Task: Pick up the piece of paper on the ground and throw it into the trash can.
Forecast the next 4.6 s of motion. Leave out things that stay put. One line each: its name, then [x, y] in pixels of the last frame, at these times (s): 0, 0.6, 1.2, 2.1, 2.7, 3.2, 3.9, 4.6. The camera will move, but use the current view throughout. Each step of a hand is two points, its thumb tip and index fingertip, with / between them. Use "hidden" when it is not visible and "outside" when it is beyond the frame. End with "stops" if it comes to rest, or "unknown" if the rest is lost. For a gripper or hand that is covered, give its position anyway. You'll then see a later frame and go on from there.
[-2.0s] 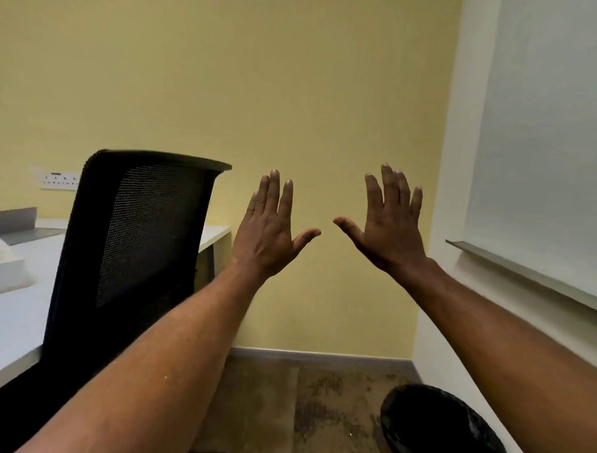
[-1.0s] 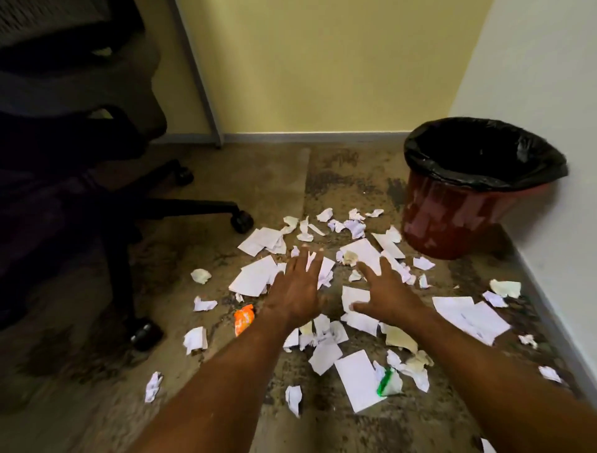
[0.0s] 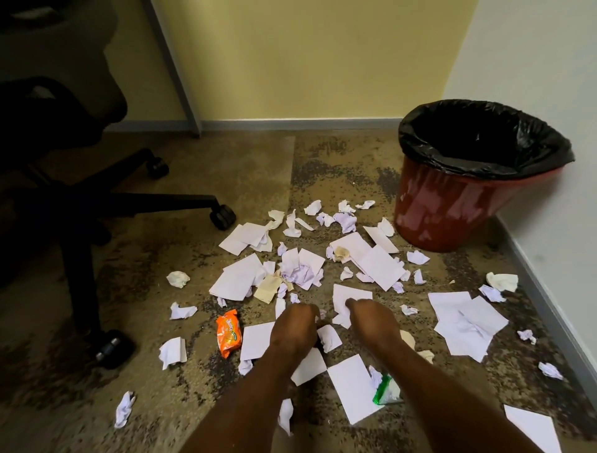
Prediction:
crumpled white paper scrap: [319, 319] [419, 121] hidden hidden hidden hidden hidden hidden
white paper square: [350, 299] [350, 299] [350, 299] [367, 310] [489, 139] hidden hidden hidden
white paper piece: [483, 316] [483, 316] [483, 316] [441, 311] [521, 151] hidden hidden hidden
bunch of white and cream scraps: [424, 357] [424, 357] [424, 357] [424, 357] [424, 357] [424, 357] [401, 328] [499, 124]
left hand: [318, 329]/[318, 315] [400, 142]/[408, 128] [495, 140]/[474, 118] [359, 297]/[355, 282] [484, 131]/[482, 113] [391, 320]/[378, 289] [405, 351]/[403, 342] [473, 139]/[457, 110]
right hand: [358, 317]/[347, 300] [489, 131]/[488, 122] [545, 162]/[545, 151] [447, 318]/[450, 299] [533, 152]/[533, 135] [435, 312]/[443, 287] [405, 349]/[401, 332] [502, 138]/[507, 109]

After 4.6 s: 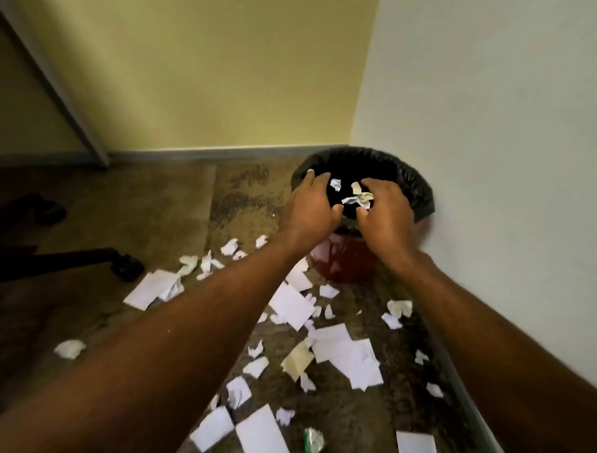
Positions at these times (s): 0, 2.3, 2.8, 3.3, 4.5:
white paper sheets: [416, 443] hidden hidden [423, 282] hidden
white rectangular paper sheet: [261, 432] [261, 432] [261, 432] hidden outside

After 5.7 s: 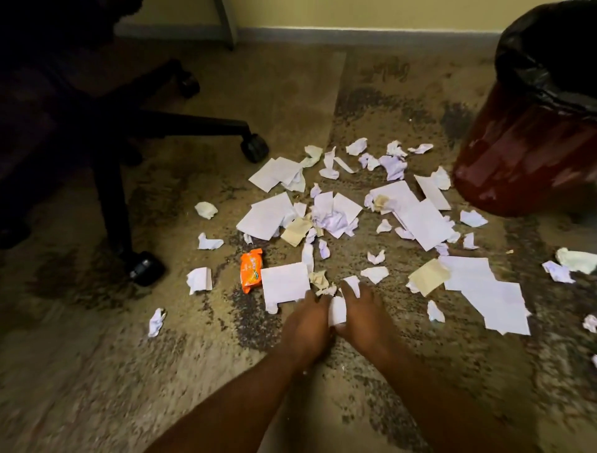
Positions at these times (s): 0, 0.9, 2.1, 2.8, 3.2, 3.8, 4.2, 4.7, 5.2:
small white paper piece: [338, 308] outside hidden hidden hidden hidden hidden hidden hidden
orange wrapper: [251, 269] hidden [298, 270] outside outside hidden hidden hidden hidden
white paper square: [285, 282] hidden [324, 284] outside hidden hidden hidden hidden hidden
bunch of crumpled paper scraps: hidden hidden hidden hidden hidden [329, 255] [329, 255] [337, 255] [460, 159]
left hand: [333, 324]/[331, 290] outside [316, 292]/[317, 289] [565, 47]/outside [594, 72]/outside [304, 339]/[299, 311] [284, 296]/[294, 299] [326, 256]/[339, 253] [472, 134]/[473, 120]
right hand: [334, 319]/[342, 279] outside [319, 289]/[331, 261] outside outside [347, 300]/[371, 261] [347, 273]/[350, 244] [334, 256]/[330, 237] [477, 152]/[481, 118]

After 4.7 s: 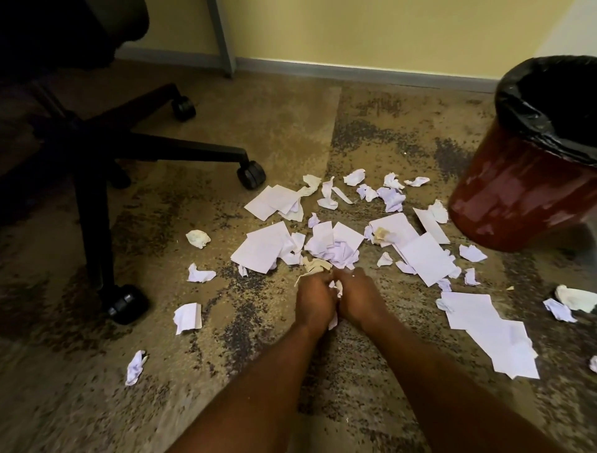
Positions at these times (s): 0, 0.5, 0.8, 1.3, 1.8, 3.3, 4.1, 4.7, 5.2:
bunch of crumpled paper scraps: [335, 288] [466, 198] outside hidden hidden hidden hidden hidden hidden
white paper sheet: [468, 310] [468, 310] [468, 310] [468, 310] [470, 306] outside hidden hidden hidden
stacked white paper pieces: [508, 347] [508, 347] [508, 347] [508, 347] [508, 347] [508, 347] [509, 341] [585, 305] outside
left hand: [328, 292]/[341, 289] [488, 178]/[488, 164] outside [552, 299]/[562, 252] [523, 376]/[514, 316] outside [511, 358]/[487, 312] [578, 279]/[570, 280] outside
right hand: [335, 292]/[331, 271] [490, 195]/[494, 161] outside outside outside outside [512, 355]/[533, 354] outside outside

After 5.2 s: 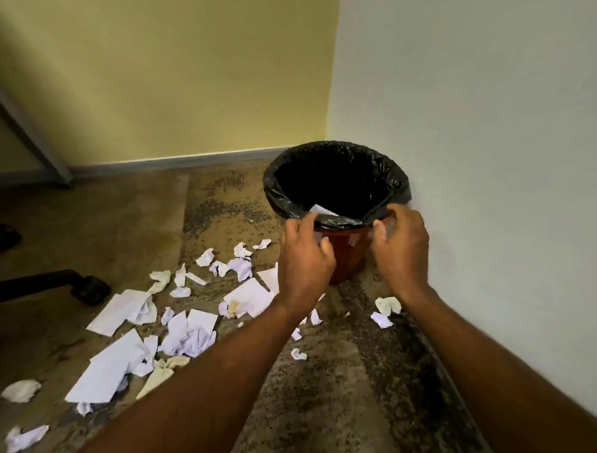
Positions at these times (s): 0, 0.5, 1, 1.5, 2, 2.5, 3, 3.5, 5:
crumpled cream and white paper: [388, 305] [380, 304] [379, 274] hidden hidden hidden hidden hidden hidden
folded white paper scrap: outside outside outside outside outside outside [224, 270] hidden hidden
crumpled white paper scrap: hidden hidden hidden outside outside outside [189, 284] hidden hidden
twisted white paper scrap: [26, 437] [26, 437] [26, 437] [26, 437] [26, 437] [26, 437] [26, 437] [26, 437] [51, 437]
white paper sheet: [104, 371] [104, 371] [104, 371] [104, 371] [104, 371] [104, 371] [104, 371] [104, 371] [94, 380]
left hand: [323, 238]/[314, 213] [311, 357]/[311, 334] [320, 326]/[320, 320] [264, 243]/[255, 222] outside outside [219, 280]/[221, 246] [203, 295]/[191, 248] [40, 452]/[48, 446]
right hand: [380, 224]/[392, 207] [373, 322]/[372, 301] [377, 281]/[378, 265] [298, 255]/[296, 230] outside outside [232, 281]/[225, 248] [309, 237]/[314, 197] [126, 391]/[92, 383]

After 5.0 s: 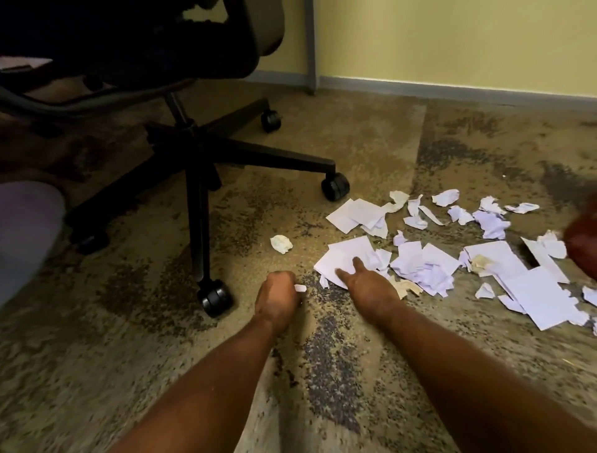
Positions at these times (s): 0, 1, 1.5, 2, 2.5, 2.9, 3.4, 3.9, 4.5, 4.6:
white paper sheet: [340, 262] outside outside hidden hidden hidden hidden hidden hidden hidden
bunch of beige and white scraps: [404, 288] [404, 288] [404, 288] [404, 288] [416, 281] outside hidden hidden hidden hidden
white rectangular paper sheet: [543, 297] [543, 297] [543, 297] [543, 297] [543, 297] [543, 297] [543, 297] [551, 296] outside outside
left hand: [295, 293]/[299, 293] outside outside [395, 302]/[373, 269] [404, 288]/[410, 290] outside outside [556, 325]/[538, 301] outside outside
right hand: [368, 285]/[338, 263] outside outside [450, 304]/[452, 278] [437, 281]/[427, 270] outside outside [562, 301]/[574, 281] outside outside

